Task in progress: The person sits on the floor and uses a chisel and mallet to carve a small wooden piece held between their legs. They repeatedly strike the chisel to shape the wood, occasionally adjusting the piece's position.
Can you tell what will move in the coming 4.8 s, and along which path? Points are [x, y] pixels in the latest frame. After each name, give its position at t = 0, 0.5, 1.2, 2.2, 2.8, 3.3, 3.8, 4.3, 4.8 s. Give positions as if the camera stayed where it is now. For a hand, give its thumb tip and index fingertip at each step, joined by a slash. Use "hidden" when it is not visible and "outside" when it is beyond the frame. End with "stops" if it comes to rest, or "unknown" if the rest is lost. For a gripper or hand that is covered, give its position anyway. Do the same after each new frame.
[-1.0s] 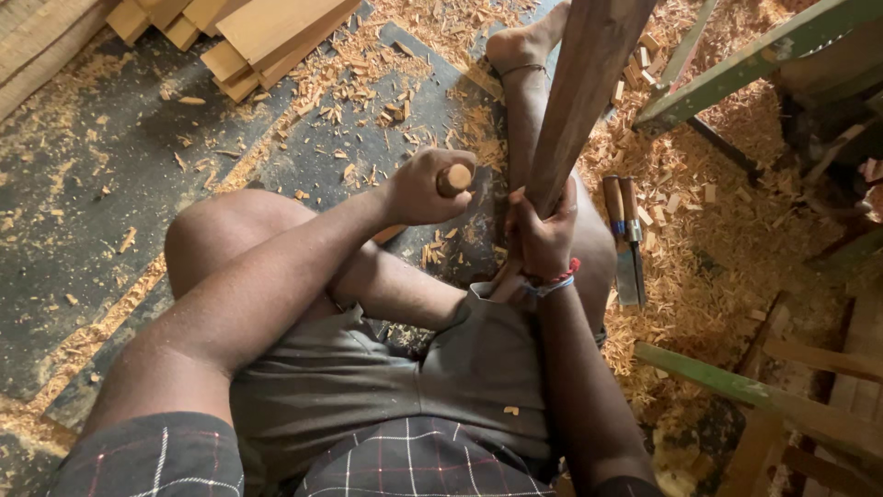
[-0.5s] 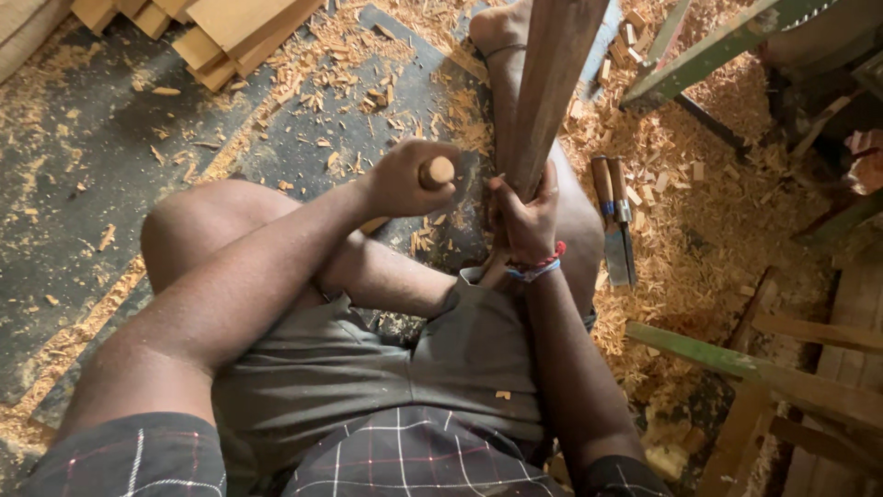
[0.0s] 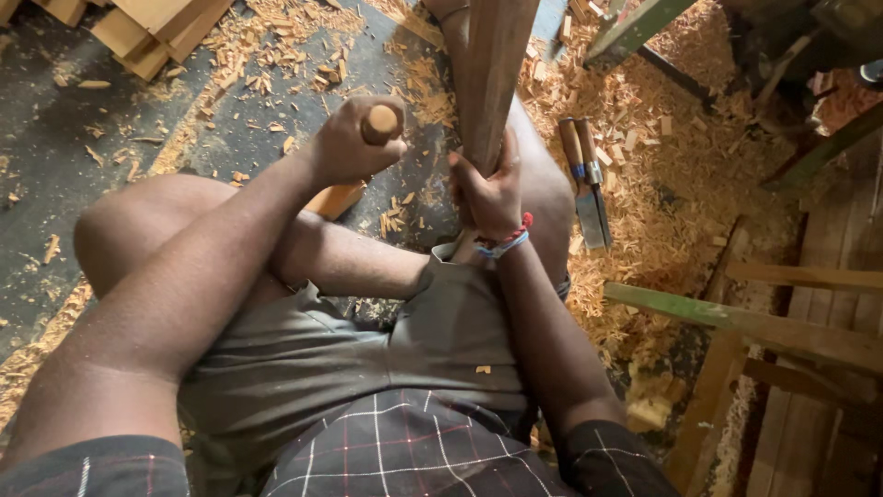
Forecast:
long wooden mallet: [494, 76] [735, 95] [775, 55] [483, 52] [492, 51] [628, 91] [426, 76] [662, 46] [493, 57]
chisel with round wooden handle: [379, 127] [381, 128] [369, 131] [324, 86] [368, 118] [382, 140] [362, 130] [405, 79] [419, 85]
left hand: [401, 145]/[393, 142] [398, 150]/[390, 140] [401, 144]/[383, 143] [367, 83]/[352, 92] [398, 120]/[379, 121] [404, 138]/[388, 137] [387, 122]/[376, 123] [430, 95]/[418, 82] [436, 96]/[427, 75]
right hand: [454, 157]/[481, 126] [541, 124]/[568, 112] [557, 118]/[570, 128] [471, 187]/[476, 191] [465, 204]/[471, 200] [542, 178]/[545, 176] [528, 147]/[548, 131] [589, 105]/[613, 104] [527, 146]/[544, 121]

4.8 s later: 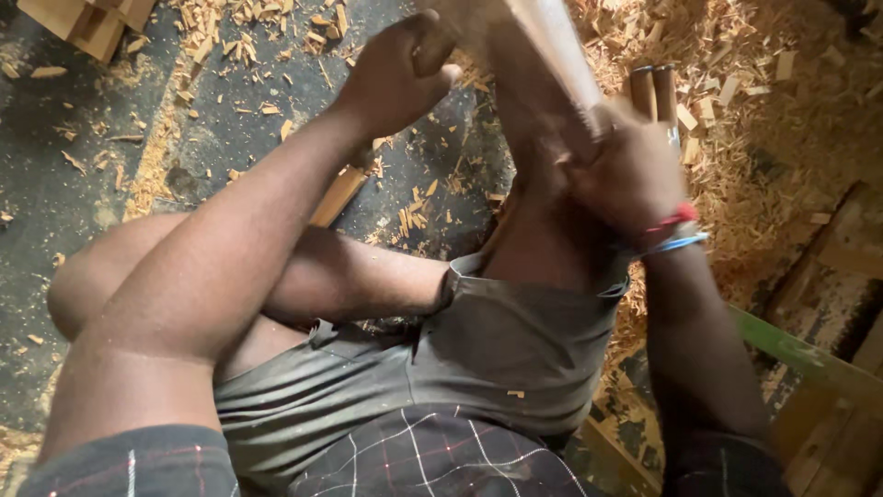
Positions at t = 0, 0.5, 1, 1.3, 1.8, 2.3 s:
long wooden mallet: [531, 62] [532, 89] [432, 107] [416, 77] [407, 77] [395, 77]
chisel with round wooden handle: [429, 55] [358, 34] [368, 77] [363, 102] [354, 147] [354, 147]
small wooden piece with tenon: [339, 196] [339, 196] [339, 196] [342, 176] [439, 129] [359, 129]
left hand: [452, 76]/[439, 42] [358, 74]/[341, 25] [372, 111]/[339, 84] [331, 201]/[325, 161] [403, 114]/outside [307, 142]/[228, 87]
right hand: [572, 149]/[599, 116] [503, 153]/[515, 150] [442, 181]/[468, 154] [440, 174]/[458, 148] [430, 216]/[436, 125] [438, 175]/[446, 161]

